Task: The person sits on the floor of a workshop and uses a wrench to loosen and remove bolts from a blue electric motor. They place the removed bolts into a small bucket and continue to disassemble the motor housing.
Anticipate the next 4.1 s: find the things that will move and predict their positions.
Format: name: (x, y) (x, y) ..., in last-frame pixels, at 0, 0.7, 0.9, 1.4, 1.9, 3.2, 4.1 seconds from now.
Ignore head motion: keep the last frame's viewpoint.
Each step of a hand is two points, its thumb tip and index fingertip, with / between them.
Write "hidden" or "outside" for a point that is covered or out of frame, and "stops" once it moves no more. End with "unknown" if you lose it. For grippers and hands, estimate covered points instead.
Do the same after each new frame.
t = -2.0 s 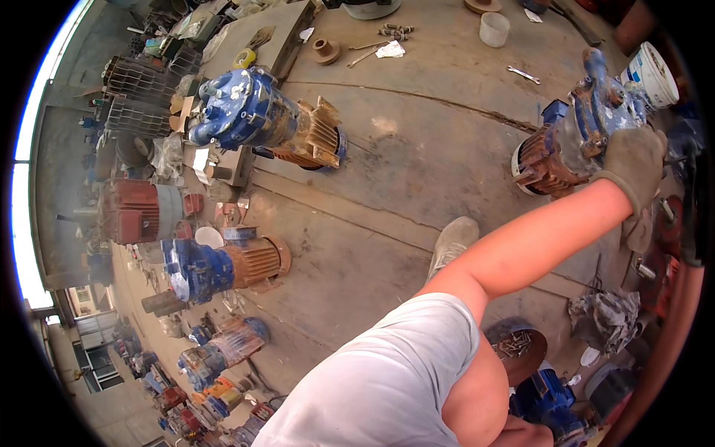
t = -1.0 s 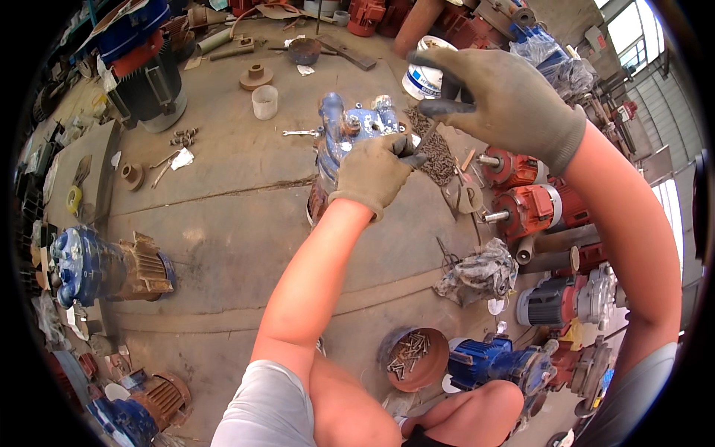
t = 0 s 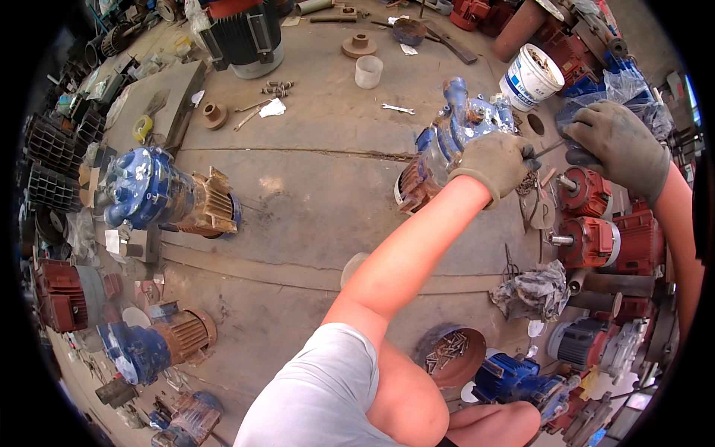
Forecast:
right hand: (573, 143)/(573, 125) (586, 141)/(585, 126) (585, 149)/(577, 123) (571, 128)/(575, 105) (587, 162)/(579, 144) (564, 117)/(562, 137) (575, 161)/(580, 147)

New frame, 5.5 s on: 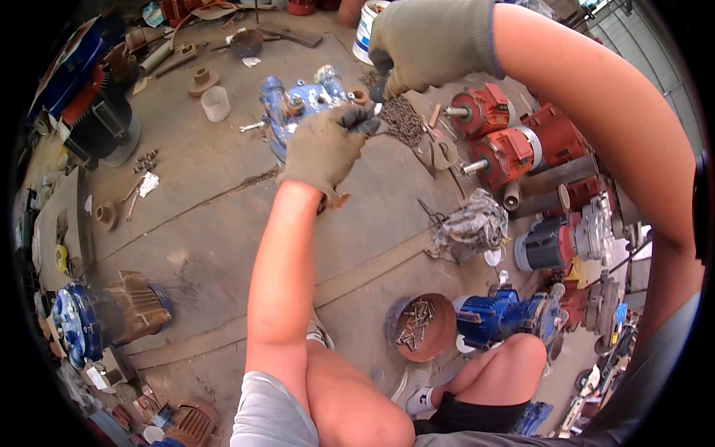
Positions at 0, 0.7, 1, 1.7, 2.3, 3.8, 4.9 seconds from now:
long steel hex key: (379, 103) (373, 113) (369, 135) (390, 134) (407, 134) (316, 163) (368, 126)
chipped blue pump with rusty motor: (297, 114) (297, 114) (297, 114) (304, 140) (301, 137) stops
left hand: (374, 125)/(365, 118) (269, 128)/(278, 120) (301, 173)/(271, 174) (307, 184)/(289, 175) (306, 186)/(293, 177) (303, 185)/(286, 185) (338, 195)/(275, 161)
right hand: (400, 87)/(398, 71) (381, 113)/(376, 103) (372, 137)/(367, 131) (375, 124)/(373, 123) (433, 146)/(431, 138) (369, 113)/(354, 130) (377, 127)/(368, 124)

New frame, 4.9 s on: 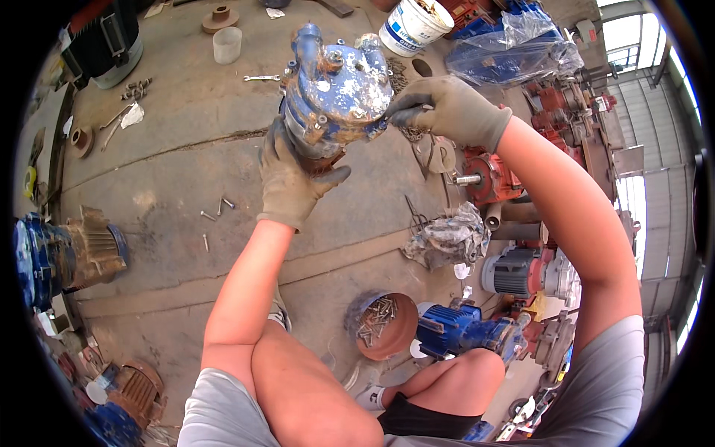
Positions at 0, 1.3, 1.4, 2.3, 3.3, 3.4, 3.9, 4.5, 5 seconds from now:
long steel hex key: (404, 111) (409, 116) (406, 112) (404, 111) (387, 186) (386, 188) (409, 116) (412, 116) (412, 161)
left hand: (347, 172)/(291, 118) (358, 136)/(283, 55) (357, 136)/(290, 50) (358, 138)/(291, 55) (351, 137)/(291, 58) (352, 136)/(293, 59) (352, 136)/(299, 56) (353, 139)/(292, 54) (352, 139)/(310, 55)
right hand: (414, 115)/(404, 109) (421, 124)/(413, 119) (417, 121)/(409, 109) (421, 122)/(405, 110) (396, 143)/(380, 165) (403, 116)/(384, 132) (417, 126)/(416, 112) (407, 124)/(398, 116) (419, 181)/(402, 202)

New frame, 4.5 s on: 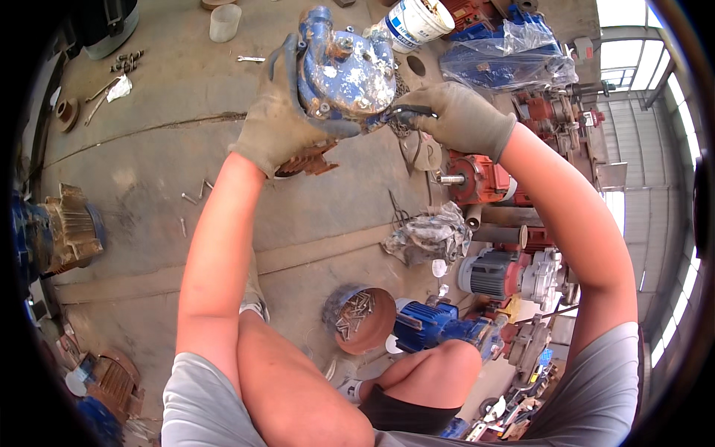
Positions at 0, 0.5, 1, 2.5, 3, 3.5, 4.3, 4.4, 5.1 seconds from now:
long steel hex key: (411, 111) (409, 156) (358, 171) (407, 105) (402, 108) (431, 138) (387, 179) (415, 174) (402, 104)
left hand: (349, 129)/(296, 33) (348, 128)/(315, 36) (347, 130)/(305, 39) (336, 137)/(282, 50) (345, 138)/(294, 45) (343, 134)/(280, 50) stops
right hand: (406, 118)/(397, 109) (415, 177)/(395, 197) (408, 106)/(385, 115) (419, 113)/(401, 100) (414, 112)/(406, 108) (445, 152)/(441, 176) (410, 99)/(386, 115) (411, 103)/(390, 115) (411, 112)/(407, 111)

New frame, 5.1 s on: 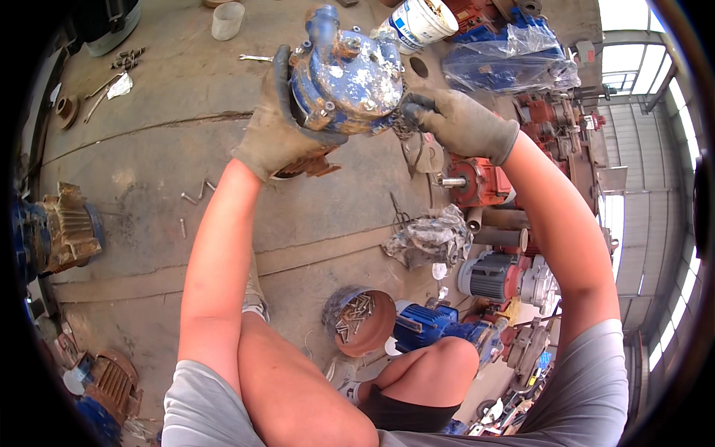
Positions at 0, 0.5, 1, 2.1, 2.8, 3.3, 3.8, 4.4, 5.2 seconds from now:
long steel hex key: (407, 106) (404, 108) (431, 119) (346, 197) (394, 132) (395, 122) (397, 121) (387, 128) (368, 198)
left hand: (345, 139)/(284, 51) (341, 138)/(286, 49) (346, 143)/(289, 55) (335, 137)/(298, 45) (333, 135)/(298, 44) (337, 134)/(293, 58) (340, 163)/(286, 109) (332, 155)/(274, 102) (333, 152)/(274, 106)
right hand: (417, 114)/(411, 113) (412, 117)/(404, 112) (447, 127)/(449, 130) (386, 135)/(367, 150) (415, 125)/(405, 142) (407, 122)/(407, 121) (404, 122)/(401, 134) (397, 119)/(390, 143) (393, 139)/(376, 159)

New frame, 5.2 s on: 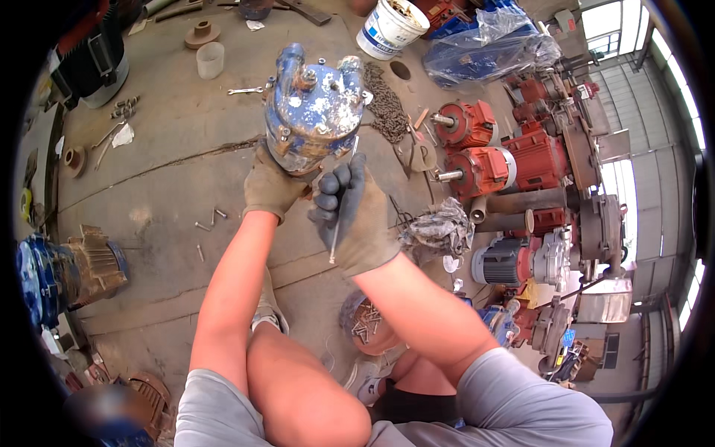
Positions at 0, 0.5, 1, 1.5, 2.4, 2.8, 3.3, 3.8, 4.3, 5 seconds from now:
long steel hex key: (341, 207) (358, 141) (364, 139) (363, 140) (385, 147) (389, 175) (358, 211) (351, 211) (406, 257) (452, 379)
chipped blue pump with rusty motor: (313, 114) (314, 118) (316, 119) (315, 119) (313, 120) (317, 117) (314, 123) (317, 122) (303, 135) (303, 135)
left hand: (317, 170)/(260, 138) (317, 177)/(260, 141) (313, 174)/(265, 141) (316, 177)/(261, 145) (312, 178)/(259, 147) (318, 175)/(263, 144) (311, 177)/(266, 147) (310, 180)/(264, 143) (267, 199)/(232, 174) outside
right hand: (355, 153)/(342, 173) (372, 141)/(364, 155) (374, 141)/(368, 149) (376, 138)/(367, 127) (390, 145)/(415, 181) (395, 166)/(402, 193) (361, 151)/(370, 176) (366, 149)/(342, 154) (411, 265)/(398, 262) (448, 393)/(432, 383)

